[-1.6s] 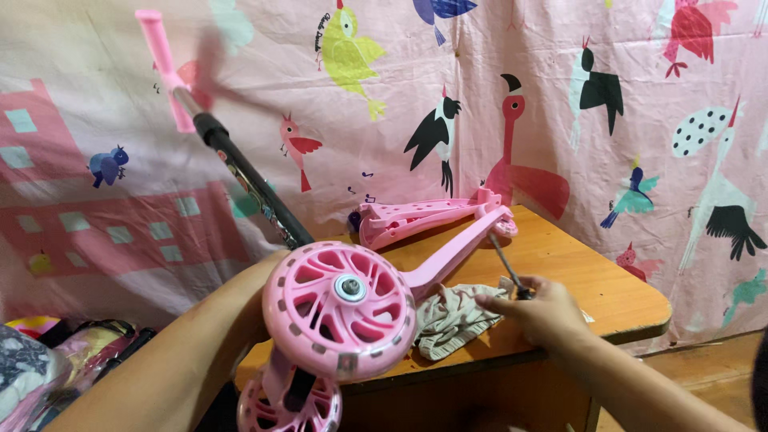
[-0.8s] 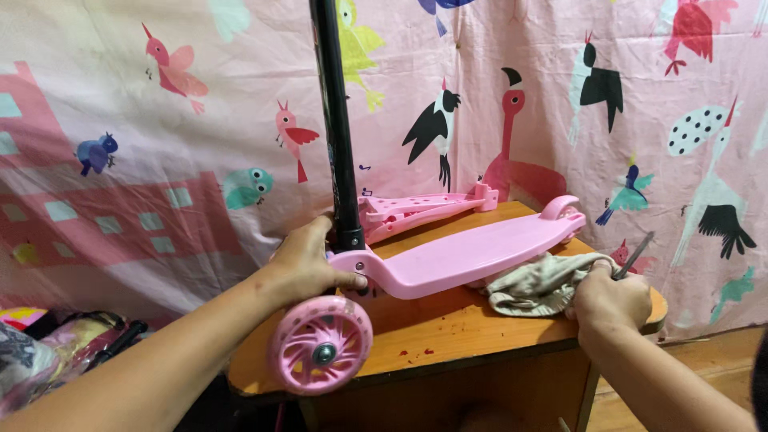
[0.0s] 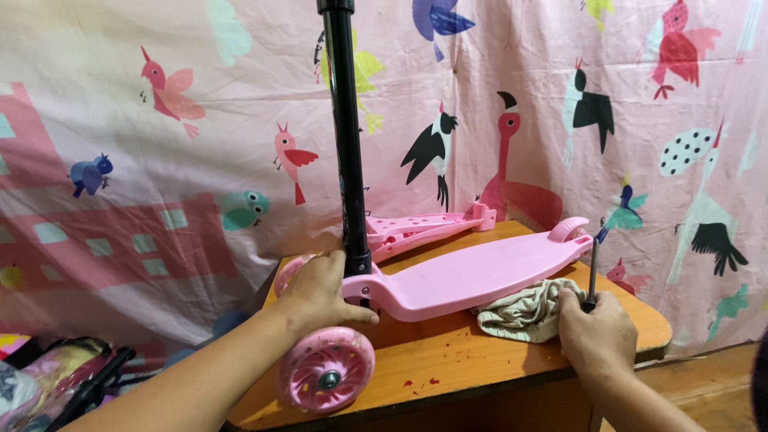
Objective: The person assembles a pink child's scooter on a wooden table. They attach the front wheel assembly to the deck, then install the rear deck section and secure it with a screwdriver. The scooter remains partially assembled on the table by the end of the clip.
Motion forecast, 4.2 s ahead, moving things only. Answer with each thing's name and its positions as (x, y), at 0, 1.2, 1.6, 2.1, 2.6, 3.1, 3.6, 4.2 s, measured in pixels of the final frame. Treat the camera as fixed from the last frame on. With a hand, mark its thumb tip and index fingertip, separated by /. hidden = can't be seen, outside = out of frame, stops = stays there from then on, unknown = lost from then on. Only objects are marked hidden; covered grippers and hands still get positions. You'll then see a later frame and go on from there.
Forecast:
pink scooter with black stem: (420, 288) (420, 286) (420, 299) (423, 299) (428, 299) (421, 300) (405, 303) (417, 298)
beige cloth rag: (526, 311) (535, 299) (513, 262) (483, 269) (400, 248) (395, 248) (386, 248) (432, 249)
black-handled screwdriver: (592, 286) (619, 257) (529, 163) (482, 189) (445, 208) (462, 256) (404, 251) hidden
left hand: (373, 323)/(347, 261) (368, 326)/(345, 271) (362, 333)/(348, 267) (376, 313)/(358, 269) (373, 319)/(354, 267) (376, 286)/(361, 280) (363, 289)/(354, 285) (363, 314)/(354, 271)
right hand: (565, 288)/(577, 311) (589, 257)/(584, 284) (517, 150)/(512, 160) (480, 275)/(501, 265) (442, 231)/(436, 221) (464, 270)/(461, 267) (403, 265)/(401, 247) (450, 251)/(460, 249)

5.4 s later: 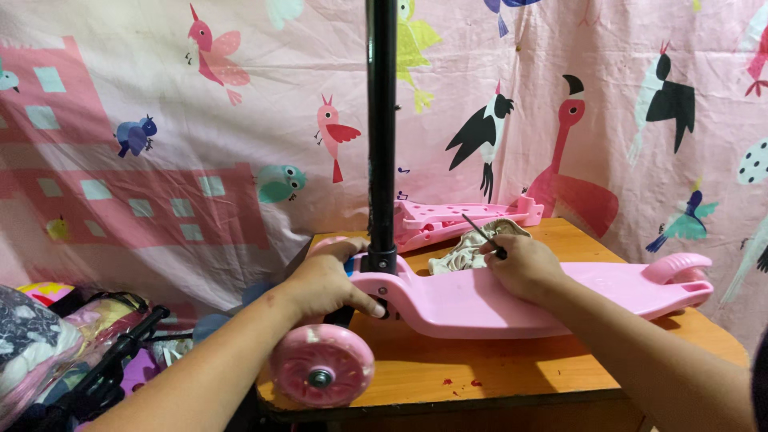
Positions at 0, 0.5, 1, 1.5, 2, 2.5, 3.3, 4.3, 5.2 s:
pink scooter with black stem: (454, 302) (451, 303) (446, 302) (437, 297) (435, 290) (442, 273) (405, 231) (467, 236) (467, 236)
black-handled screwdriver: (488, 239) (488, 241) (481, 238) (482, 227) (483, 219) (521, 193) (569, 209) (594, 281) (588, 276)
pink folding seat with lattice support: (462, 218) (462, 218) (462, 218) (449, 220) (454, 218) (477, 188) (519, 220) (503, 292) (499, 293)
left hand: (377, 318)/(375, 250) (368, 236)/(373, 245) (379, 210)/(389, 230) (392, 256)/(387, 254) (396, 255)/(389, 253) (401, 237)/(383, 204) (393, 205)/(367, 170) (428, 282)/(406, 259) (382, 195)/(361, 173)
right hand: (488, 256)/(485, 253) (486, 256)/(492, 257) (476, 249)/(483, 250) (469, 215)/(472, 217) (471, 223)/(478, 221) (509, 193)/(507, 193) (550, 225)/(558, 233) (569, 299)/(576, 306) (573, 288)/(578, 290)

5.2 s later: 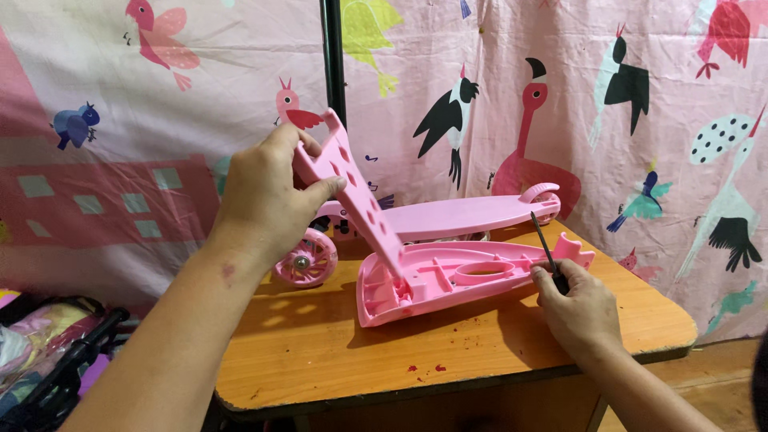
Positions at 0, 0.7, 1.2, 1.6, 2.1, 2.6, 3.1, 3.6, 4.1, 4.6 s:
black-handled screwdriver: (550, 257) (549, 257) (547, 255) (547, 256) (547, 257) (545, 257) (545, 258) (541, 260) (594, 264) (553, 281)
left hand: (338, 182)/(315, 159) (429, 219)/(390, 142) (432, 215)/(370, 145) (418, 254)/(393, 231) (423, 284)/(396, 241) (423, 295)/(400, 243) (445, 308)/(409, 262) (466, 308)/(410, 268) (463, 304)/(409, 275) (463, 307)/(416, 267)
right hand: (536, 269)/(541, 271) (535, 270)/(540, 273) (536, 267)/(541, 270) (536, 269)/(540, 271) (536, 269)/(540, 271) (534, 269)/(537, 270) (528, 269)/(545, 264) (525, 270)/(537, 290) (568, 278)/(588, 261) (535, 291)/(548, 279)

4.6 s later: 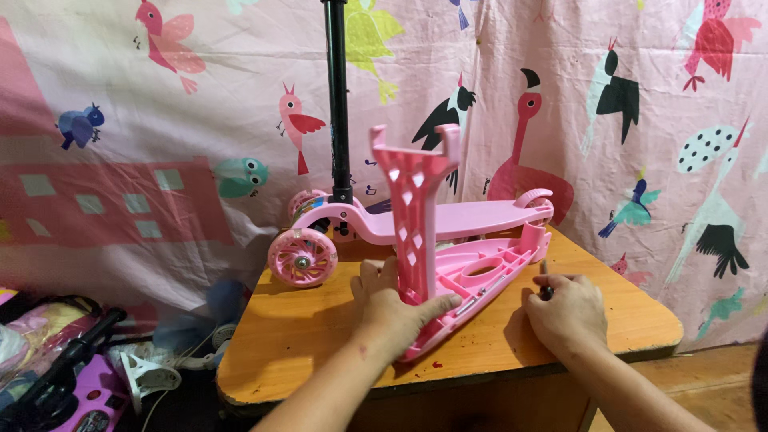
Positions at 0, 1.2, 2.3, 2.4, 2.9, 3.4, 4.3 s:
black-handled screwdriver: (545, 282) (522, 289) (521, 273) stops
pink folding seat with lattice support: (450, 283) (448, 278) (417, 282) (415, 283) (411, 283) (418, 281) (423, 285)
left hand: (459, 305)/(414, 267) (432, 303)/(411, 273) (382, 271)/(392, 249) (379, 263)/(389, 249) (389, 266)/(391, 253) (393, 278)/(399, 268) (408, 282)/(410, 264)
right hand: (528, 292)/(540, 281) (513, 289)/(523, 291) (401, 253)/(402, 252) (402, 257)/(403, 254) (401, 262)/(402, 257) (420, 265)/(412, 255) (418, 279)/(417, 257)

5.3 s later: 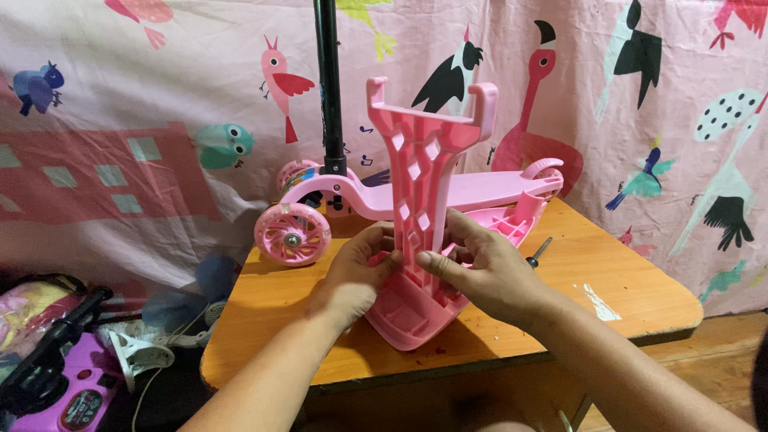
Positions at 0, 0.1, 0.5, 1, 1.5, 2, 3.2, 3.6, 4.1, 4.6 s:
left hand: (407, 254)/(411, 240) (407, 256)/(413, 242) (400, 259)/(410, 248) (403, 234)/(413, 228) (398, 273)/(392, 240) (394, 272)/(393, 254) (393, 271)/(391, 261) stops
right hand: (424, 259)/(418, 223) (422, 264)/(416, 232) (424, 266)/(417, 245) (424, 277)/(430, 261) (464, 258)/(469, 245) (497, 257)/(511, 255) (506, 237)/(507, 242) (486, 278)/(507, 266) (487, 280)/(498, 269) (478, 269)/(465, 260)

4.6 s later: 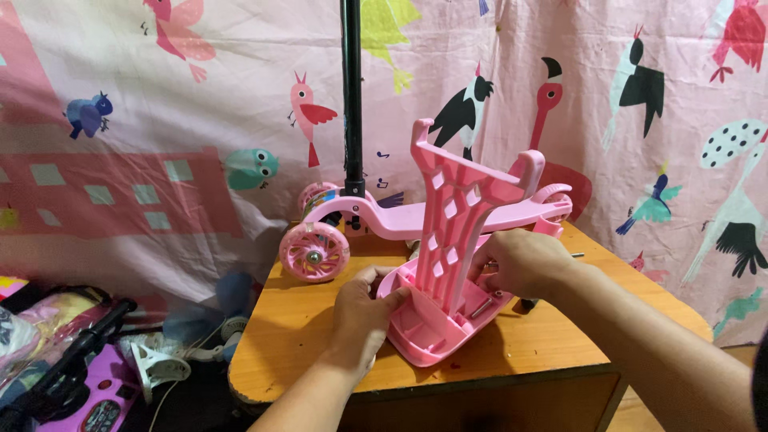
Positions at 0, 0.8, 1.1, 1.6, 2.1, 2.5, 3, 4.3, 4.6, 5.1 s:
long silver bolt: (492, 269) (510, 273) (534, 296) (527, 296) (512, 236) (504, 243) (501, 246) (493, 244) (495, 236) (491, 235)
small metal nut: hidden hidden hidden hidden (436, 263) (432, 254) (430, 240) (424, 220) (420, 214) (416, 214)
left hand: (410, 286)/(409, 276) (405, 293)/(394, 268) (437, 282)/(436, 284) (451, 266)/(452, 269) (422, 255)/(434, 257) (420, 247)/(430, 248) (427, 242)/(431, 228) (426, 233)/(423, 214) (411, 222)/(414, 208) (411, 221)/(414, 203)
right hand: (492, 285)/(479, 277) (491, 276)/(494, 278) (489, 274)/(490, 282) (491, 259)/(474, 257) (563, 222)/(534, 214) (553, 231)/(525, 221) (551, 241)/(527, 265) (532, 268)/(518, 254) (538, 264)/(527, 242) (536, 262)/(526, 239)

